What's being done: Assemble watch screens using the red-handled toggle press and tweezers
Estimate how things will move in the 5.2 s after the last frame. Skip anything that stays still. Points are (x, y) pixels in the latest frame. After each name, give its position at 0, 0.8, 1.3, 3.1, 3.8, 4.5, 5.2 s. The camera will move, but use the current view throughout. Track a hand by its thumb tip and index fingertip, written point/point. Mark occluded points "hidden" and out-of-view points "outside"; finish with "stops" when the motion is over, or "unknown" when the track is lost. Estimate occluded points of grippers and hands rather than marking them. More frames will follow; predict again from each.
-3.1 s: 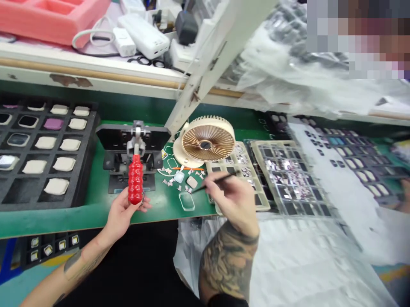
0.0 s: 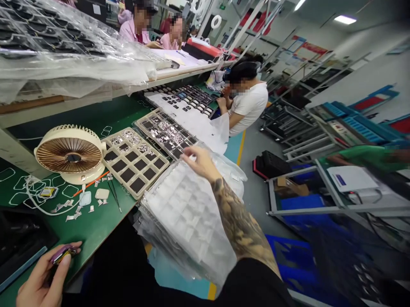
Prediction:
purple watch case: (61, 254) (134, 228) (152, 234) (136, 217) (67, 256) outside outside
purple watch back cover: hidden hidden hidden hidden (101, 228) outside outside
stack of plastic trays with white sheets: (189, 213) (172, 215) (171, 212) (182, 216) (141, 201) stops
left hand: (74, 253)/(74, 243) (136, 231)/(142, 224) (152, 236)/(159, 231) (138, 214)/(135, 217) (73, 259)/(78, 249) outside outside
right hand: (181, 157)/(181, 154) (161, 218)/(158, 207) (161, 230)/(161, 209) (159, 242)/(159, 236) (104, 228)/(97, 221) (4, 292)/outside (8, 279)/outside

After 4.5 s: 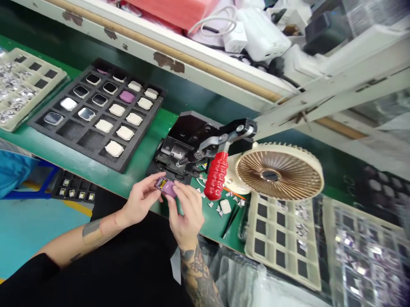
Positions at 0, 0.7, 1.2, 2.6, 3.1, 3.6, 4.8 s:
purple watch case: (161, 183) (169, 191) (164, 180) (182, 191) (185, 194) (170, 191) hidden
purple watch back cover: (170, 188) (170, 188) (165, 178) (183, 189) (186, 192) (171, 189) hidden
left hand: (164, 190)/(167, 174) (166, 190)/(172, 185) (163, 181)/(164, 171) (186, 191)/(181, 184) (187, 194)/(182, 187) (171, 188)/(173, 183) (167, 172)/(174, 174)
right hand: (170, 196)/(172, 185) (176, 192)/(173, 187) (204, 204)/(219, 174) (212, 197)/(209, 192) (196, 200)/(193, 200) (177, 196)/(180, 194) (191, 207)/(193, 194)

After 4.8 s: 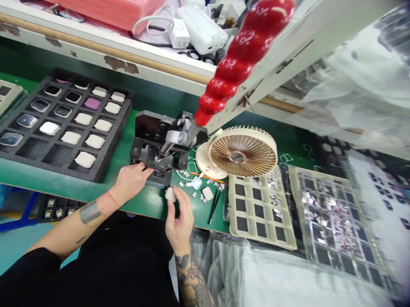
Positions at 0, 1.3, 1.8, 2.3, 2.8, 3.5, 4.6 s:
black tweezers: (215, 205) hidden hidden (223, 203) (192, 200) (194, 216) (193, 219)
red toggle press handle: (243, 55) hidden (161, 172) stops
assembled cream watch case: (170, 194) (53, 153) (62, 155) stops
cream watch case with screen: (50, 129) (50, 129) (87, 149) (123, 170) (159, 190) (165, 201) (162, 200)
left hand: (147, 172)/(155, 173) (49, 147)/(60, 140) unknown

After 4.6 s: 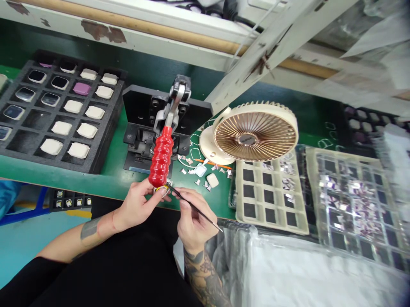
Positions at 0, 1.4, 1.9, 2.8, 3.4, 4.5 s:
black tweezers: (195, 209) (269, 143) (240, 193) (244, 201) stops
cream watch case with screen: (162, 189) (163, 184) (170, 192) (177, 189) (175, 190) (178, 193)
left hand: (166, 191)/(170, 180) (163, 185)/(163, 172) (168, 192)/(170, 188) (175, 191)/(177, 186) (173, 191)/(176, 190) (174, 196)/(174, 184)
right hand: (181, 200)/(180, 194) (244, 141)/(237, 140) (219, 201)/(223, 190) (348, 200)/(350, 207) (220, 191)/(213, 186) (321, 182)/(307, 181)

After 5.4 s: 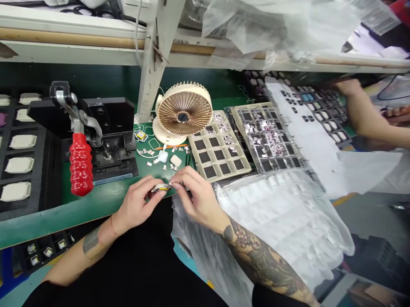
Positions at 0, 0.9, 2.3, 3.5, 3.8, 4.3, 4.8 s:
cream watch case with screen: (160, 188) (166, 195) (142, 179) (109, 186) (104, 190) (95, 192) (97, 194)
cream watch back cover: hidden hidden (256, 217) (108, 184) (103, 187) (94, 190) (96, 192)
left hand: (163, 191)/(165, 191) (171, 193)/(165, 202) (146, 182)/(146, 171) (105, 191)/(110, 179) (98, 188)/(103, 174) (100, 197)/(97, 185) (98, 198)/(95, 184)
right hand: (176, 184)/(169, 187) (166, 206)/(165, 191) (243, 209)/(260, 201) (112, 186)/(109, 184) (116, 179)/(112, 170) (81, 191)/(90, 126) (116, 168)/(106, 165)

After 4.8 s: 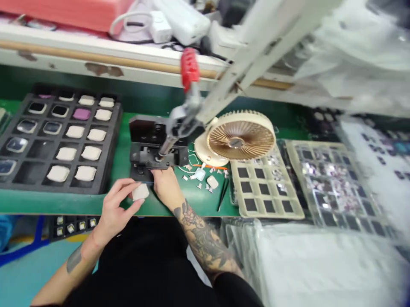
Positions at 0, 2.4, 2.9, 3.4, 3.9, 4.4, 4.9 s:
black tweezers: (222, 194) (228, 186) (207, 199) (201, 209) (194, 213) (231, 208) (247, 169)
cream watch case with screen: (52, 128) hidden (159, 191) (161, 193) (160, 191) (168, 185) (165, 194)
thin adhesive liner ring: hidden hidden hidden hidden (162, 202) (189, 211) hidden
right hand: (155, 173)/(147, 168) (222, 203)/(223, 190) (206, 200)/(204, 196) (185, 205)/(185, 201) (189, 209)/(187, 206) (233, 210)/(228, 209) (242, 165)/(238, 158)

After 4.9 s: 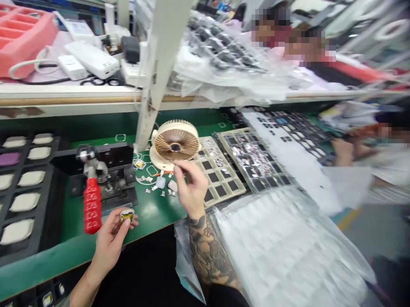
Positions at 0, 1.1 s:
black tweezers: (179, 169) (192, 199)
cream watch case with screen: (127, 216) (134, 211)
left hand: (129, 219)/(129, 210) (137, 212)/(137, 206)

